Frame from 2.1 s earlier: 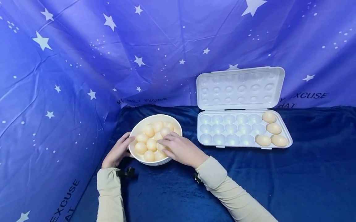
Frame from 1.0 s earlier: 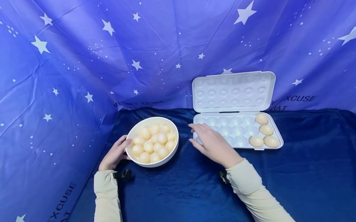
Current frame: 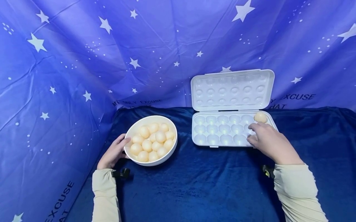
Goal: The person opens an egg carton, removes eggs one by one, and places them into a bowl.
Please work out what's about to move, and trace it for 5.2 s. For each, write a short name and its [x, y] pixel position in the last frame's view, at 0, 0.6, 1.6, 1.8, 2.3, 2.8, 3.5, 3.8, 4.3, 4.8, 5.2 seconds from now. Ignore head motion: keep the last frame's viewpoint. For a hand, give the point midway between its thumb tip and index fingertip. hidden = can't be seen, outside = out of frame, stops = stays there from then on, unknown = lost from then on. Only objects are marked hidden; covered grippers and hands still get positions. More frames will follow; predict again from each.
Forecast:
beige egg: [253, 139] [253, 139] [225, 121] [215, 121] [185, 130] [162, 136] [149, 145] [149, 145] [151, 148] stops
right hand: [253, 134] [256, 140] [228, 120] [217, 119] [187, 130] [164, 138] [154, 149] [154, 148] [158, 144] [176, 132] [194, 125]

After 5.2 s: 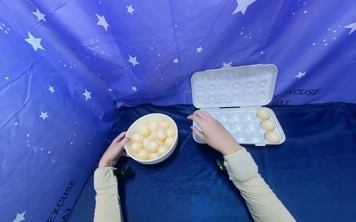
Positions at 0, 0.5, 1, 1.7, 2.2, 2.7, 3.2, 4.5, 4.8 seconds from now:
beige egg: [263, 114] [263, 114] [263, 114] [263, 114] [261, 114] [261, 114] [260, 113] [204, 108] [187, 113]
right hand: [194, 123] [214, 114] [235, 109] [255, 111] [262, 112] [264, 112] [265, 112] [206, 106] [189, 113]

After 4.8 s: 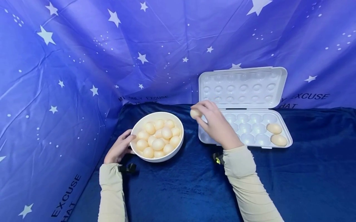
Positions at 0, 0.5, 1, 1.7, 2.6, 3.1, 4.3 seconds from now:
beige egg: [196, 113] [174, 130] [168, 135] [166, 137] stops
right hand: [198, 113] [174, 130] [169, 137] [169, 137] [178, 130] [205, 121] [273, 122]

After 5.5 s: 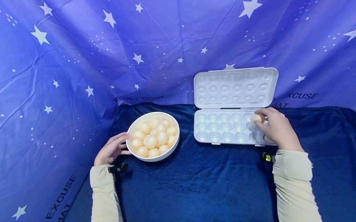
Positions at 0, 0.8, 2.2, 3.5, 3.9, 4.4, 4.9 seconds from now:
beige egg: [258, 119] [207, 117] [170, 131] stops
right hand: [260, 117] [210, 116] [171, 131] [190, 127] [210, 128] [238, 128] [261, 130]

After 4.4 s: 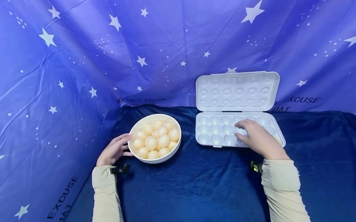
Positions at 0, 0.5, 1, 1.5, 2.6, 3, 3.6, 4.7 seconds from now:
beige egg: [272, 141] [272, 140] [271, 139] [272, 137] [220, 119] [193, 126] [163, 138] [151, 142]
right hand: [240, 130] [263, 133] [273, 139] [274, 137] [220, 118] [194, 125] [161, 141] [158, 149]

